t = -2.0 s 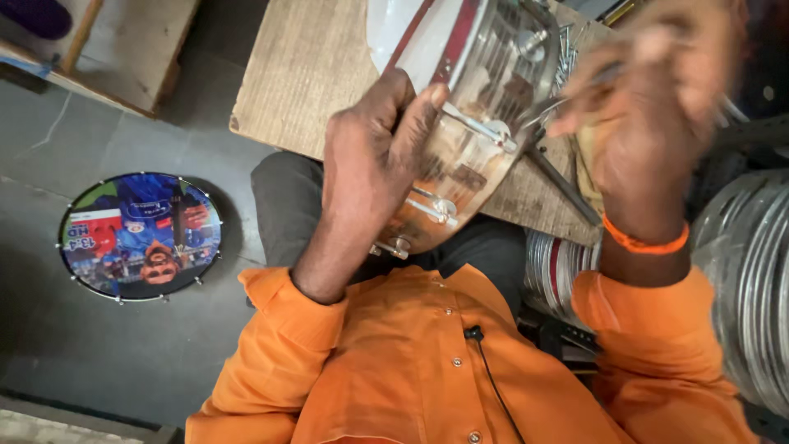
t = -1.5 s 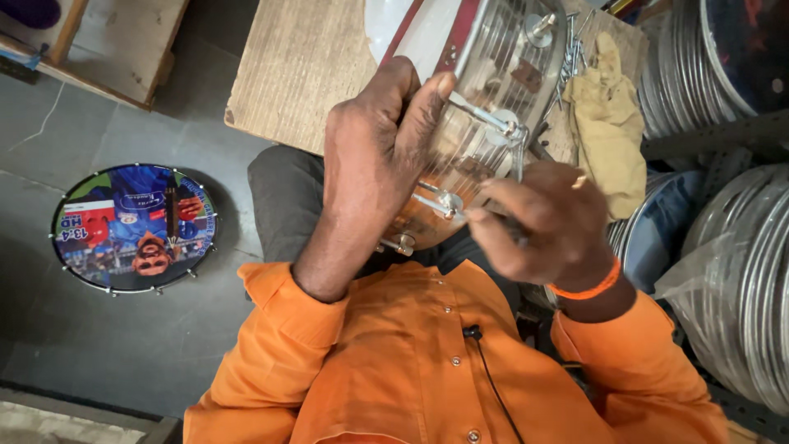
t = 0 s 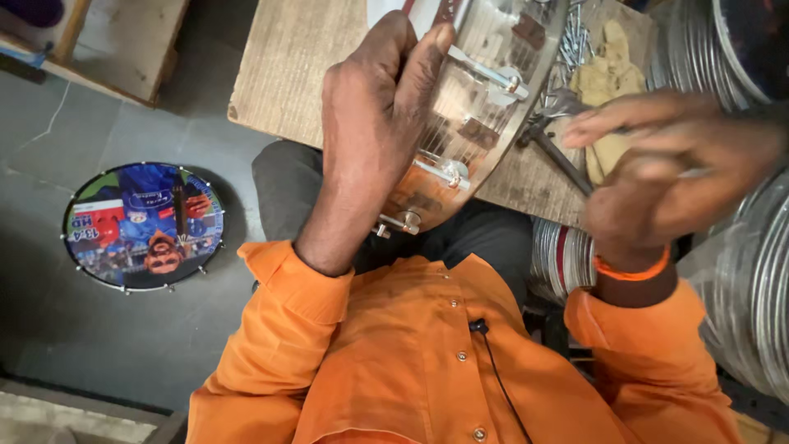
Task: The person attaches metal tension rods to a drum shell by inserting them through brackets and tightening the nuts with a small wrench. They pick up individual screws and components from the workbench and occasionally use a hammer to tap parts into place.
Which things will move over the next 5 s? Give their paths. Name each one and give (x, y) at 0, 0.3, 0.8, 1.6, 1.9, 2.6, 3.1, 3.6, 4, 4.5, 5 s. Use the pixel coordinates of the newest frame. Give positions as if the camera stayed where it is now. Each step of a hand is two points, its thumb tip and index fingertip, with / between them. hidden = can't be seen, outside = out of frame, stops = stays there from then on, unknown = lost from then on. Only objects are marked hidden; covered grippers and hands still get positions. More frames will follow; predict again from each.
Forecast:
small steel wrench: (598, 117) (533, 148) (580, 62) (529, 140) (572, 53) (527, 140) (601, 56) (552, 131) (547, 132) (627, 68) (549, 129)
left hand: (442, 40)/(407, 76) (450, 40)/(413, 79) (478, 102)/(432, 86) (471, 80)/(421, 69) (471, 92)/(429, 81) (470, 79)/(423, 63) (472, 74)/(429, 69) (479, 67)/(433, 55) (475, 71)/(440, 61) (460, 66)/(417, 58) (476, 60)/(435, 37)
right hand: (625, 128)/(611, 128) (499, 174)/(513, 180) outside (486, 179)/(499, 183) outside (483, 186)/(505, 187) outside (515, 164)/(537, 167) (542, 144)/(559, 139) (709, 71)/(688, 50) (503, 158)/(527, 162)

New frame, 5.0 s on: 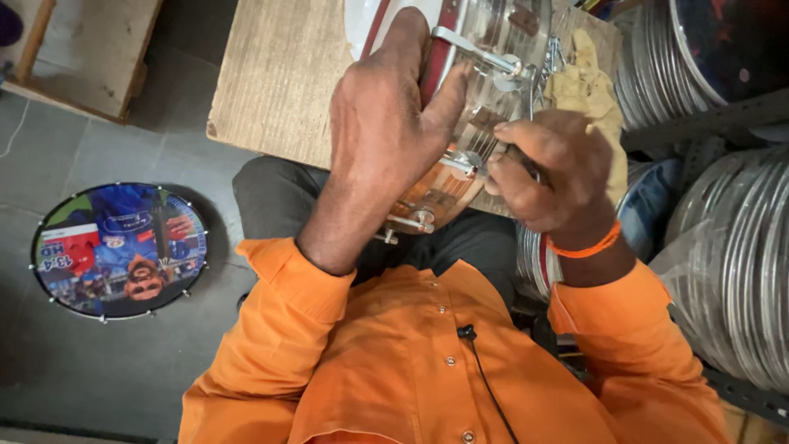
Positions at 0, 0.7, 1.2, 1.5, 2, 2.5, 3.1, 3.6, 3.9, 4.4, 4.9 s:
clear drum with red rim and metal tension rods: (456, 86) (450, 94) (457, 82) (455, 83) (448, 98) (456, 67) (463, 61) (462, 61) (458, 53) (467, 62) (465, 69)
small steel wrench: (533, 130) (604, 61) (537, 125) (531, 111) (547, 38) (518, 116) (536, 112) (555, 93) (572, 77) (605, 45) (558, 48)
small metal nut: hidden hidden hidden hidden hidden (493, 96) (498, 82) (500, 68) (501, 63) (513, 87) (522, 83)
left hand: (464, 69)/(425, 48) (456, 66)/(420, 37) (470, 59)/(431, 33) (465, 60)/(434, 36) (451, 68)/(416, 48) (400, 15)/(404, 29) (415, 26)/(403, 54) (405, 37)/(390, 74) (426, 70)/(388, 59) (440, 71)/(411, 16) (451, 68)/(428, 19)
right hand: (492, 158)/(514, 161) (691, 15)/(667, 1) (488, 154)/(519, 150) (517, 132)/(537, 132) outside (487, 118)/(499, 79) (498, 91)/(510, 80) (492, 74)/(508, 54) (504, 71)/(521, 48) (619, 33)/(617, 2) outside

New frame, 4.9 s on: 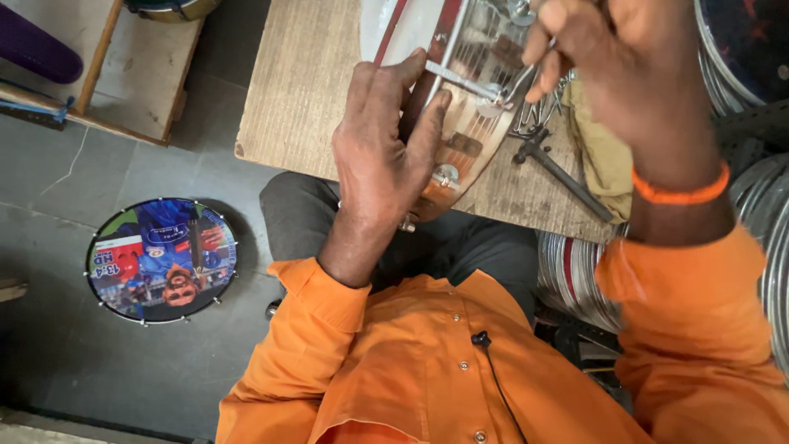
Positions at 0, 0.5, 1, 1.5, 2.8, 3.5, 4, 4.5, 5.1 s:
clear drum with red rim and metal tension rods: (454, 92) (453, 74) (444, 66) (443, 41) (441, 63) (445, 73) (447, 74) (451, 70) (434, 59)
small steel wrench: (535, 68) (585, 38) hidden hidden (583, 26) (554, 18) (506, 10) (511, 13) (587, 68)
small metal nut: (507, 101) (510, 66) hidden hidden (478, 14) (487, 45) (490, 43) (497, 38) hidden
left hand: (441, 93)/(416, 53) (439, 52)/(419, 23) (426, 24)/(408, 1) outside (405, 17)/(369, 2) (416, 45)/(385, 2) (415, 44)/(392, 9) (420, 33)/(402, 6) (397, 3)/outside
right hand: (556, 16)/(544, 13) (549, 27)/(545, 22) (542, 0)/(543, 10) unknown

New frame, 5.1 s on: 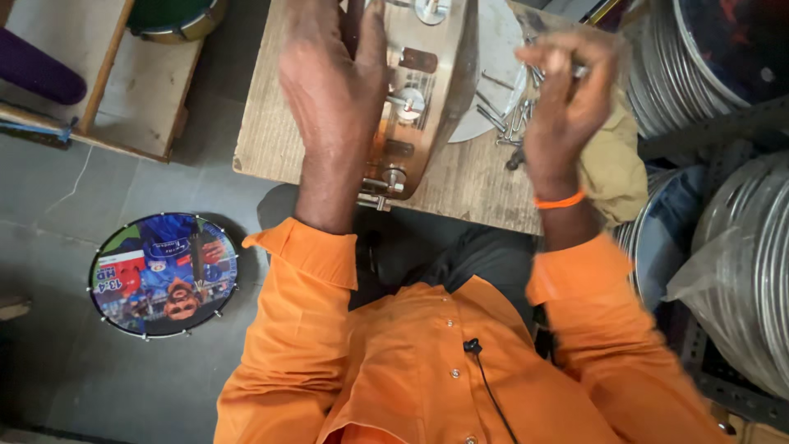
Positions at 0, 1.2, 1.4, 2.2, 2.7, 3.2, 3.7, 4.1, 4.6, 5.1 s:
clear drum with red rim and metal tension rods: (413, 64) (416, 80) (419, 80) (432, 77) (436, 71) (436, 75) (434, 72) (434, 74) stops
small steel wrench: (561, 68) (461, 160) stops
small metal nut: hidden (456, 45) (460, 44) (472, 40) (473, 35) (473, 35) (470, 32) (478, 31) (473, 35) (523, 43)
left hand: (375, 12)/(350, 7) (388, 51)/(364, 12) (391, 49)/(366, 12) (405, 43)/(385, 13) (409, 32)/(388, 5) (407, 32)/(390, 6) (403, 33)/(385, 6) (405, 33)/(385, 6) (404, 39)/(386, 9) (398, 38)/(375, 12)
right hand: (552, 60)/(548, 55) (455, 53)/(468, 41) (464, 59)/(470, 38) (493, 46)/(492, 30) (479, 40)/(478, 29) (479, 50)/(481, 35) (476, 44)/(483, 36) (475, 35)/(489, 28) (477, 45)/(485, 35) (523, 51)/(529, 41)

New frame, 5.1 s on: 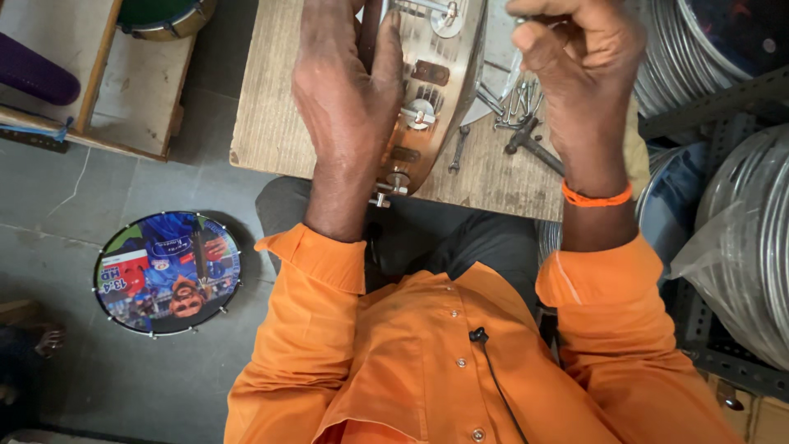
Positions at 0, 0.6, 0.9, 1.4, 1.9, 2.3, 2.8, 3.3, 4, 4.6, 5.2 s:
clear drum with red rim and metal tension rods: (422, 64) (402, 74) (401, 79) (394, 78) (395, 80) (397, 81) (405, 89) (406, 90) (413, 90) stops
small metal nut: (519, 21) (450, 24) (450, 37) (442, 41) (441, 39) (441, 44) (444, 57) (448, 55) (458, 55) stops
left hand: (385, 22)/outside (373, 34)/(338, 10) (383, 34)/(351, 6) (371, 31)/(341, 10) (375, 33)/(345, 12) (375, 37)/(345, 15) (372, 51)/(350, 14) (382, 49)/(348, 19) (384, 60)/(360, 17) stops
right hand: (519, 30)/(525, 19) (454, 31)/(463, 17) (451, 42)/(462, 30) (445, 49)/(453, 32) (438, 43)/(449, 29) (447, 59)/(452, 28) (435, 70)/(447, 36) (436, 78)/(459, 48) (450, 64)/(466, 56) (452, 61)/(467, 53) (451, 56)/(467, 54)

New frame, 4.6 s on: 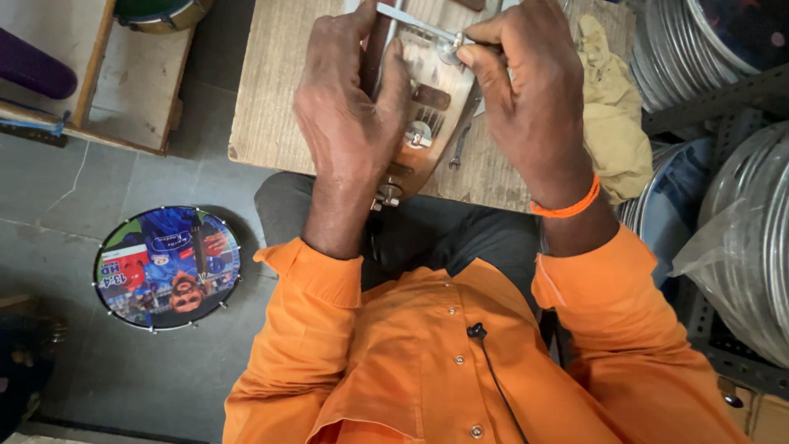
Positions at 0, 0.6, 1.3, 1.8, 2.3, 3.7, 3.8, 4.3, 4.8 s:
clear drum with red rim and metal tension rods: (422, 84) (421, 81) (416, 70) (407, 62) (406, 72) (403, 81) (405, 81) (397, 89) (405, 77)
small steel wrench: (460, 146) (460, 146) (460, 136) (456, 179) (534, 132) (503, 24) (507, 14) (495, 112) (501, 9)
small metal nut: (467, 42) (465, 41) (449, 28) (437, 21) (444, 30) (466, 66) (467, 68) (470, 74) (465, 43)
left hand: (390, 50)/(368, 7) (389, 51)/(367, 8) (377, 39)/(353, 4) (366, 32)/outside (366, 41)/(339, 3) (398, 74)/(365, 22) (396, 77)/(366, 20) (405, 77)/(373, 25) (395, 56)/(365, 12)
right hand: (462, 52)/(478, 45) (461, 47)/(477, 46) (439, 191)/(448, 143) (467, 204)/(459, 196) (571, 114)/(565, 111) outside outside (472, 136)/(481, 141) outside

